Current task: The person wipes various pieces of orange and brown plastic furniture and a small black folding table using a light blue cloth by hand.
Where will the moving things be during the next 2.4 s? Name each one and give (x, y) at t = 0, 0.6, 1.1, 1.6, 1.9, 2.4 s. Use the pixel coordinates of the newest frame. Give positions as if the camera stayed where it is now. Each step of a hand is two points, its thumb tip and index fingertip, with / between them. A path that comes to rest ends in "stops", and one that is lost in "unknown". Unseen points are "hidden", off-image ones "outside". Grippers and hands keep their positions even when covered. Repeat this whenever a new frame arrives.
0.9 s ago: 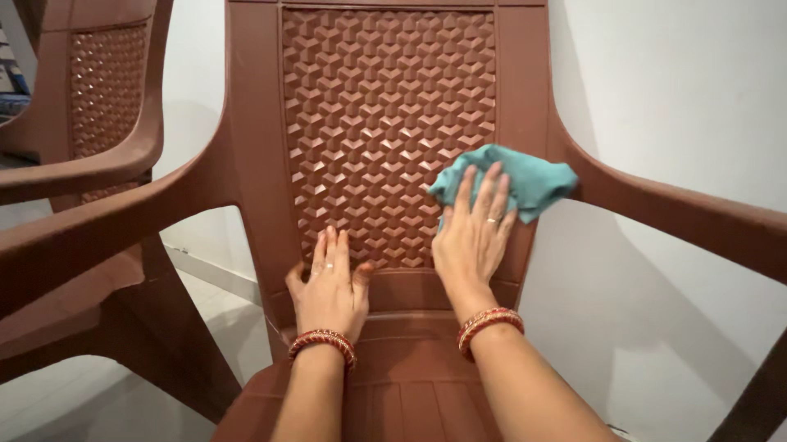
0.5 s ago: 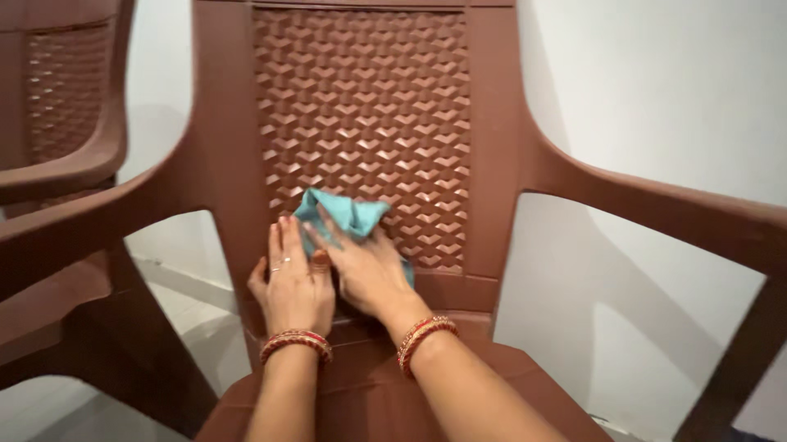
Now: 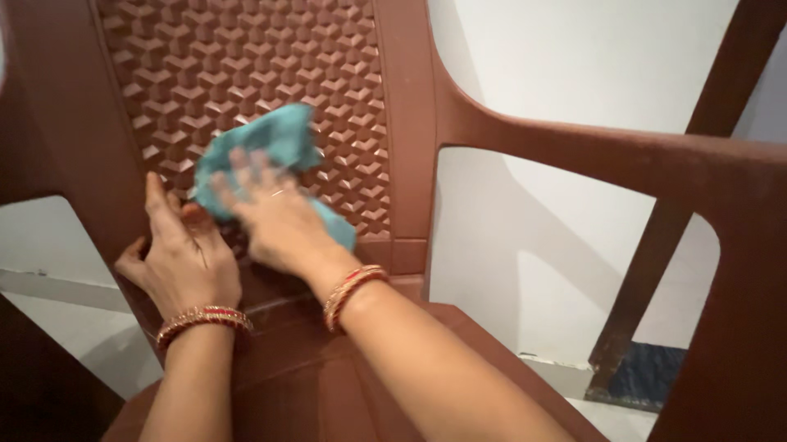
light blue cloth: (264, 162) (354, 6) (306, 193) (148, 75) (98, 64) (164, 78)
left hand: (195, 199)/(150, 169) (203, 190)/(174, 164) (194, 196)/(182, 177) (227, 214)/(201, 196) (223, 240)/(207, 217) (215, 222)/(212, 199)
right hand: (263, 220)/(226, 169) (321, 75)/outside (334, 214)/(270, 205) (149, 131)/(98, 67) (107, 118)/(10, 47) (238, 137)/(120, 89)

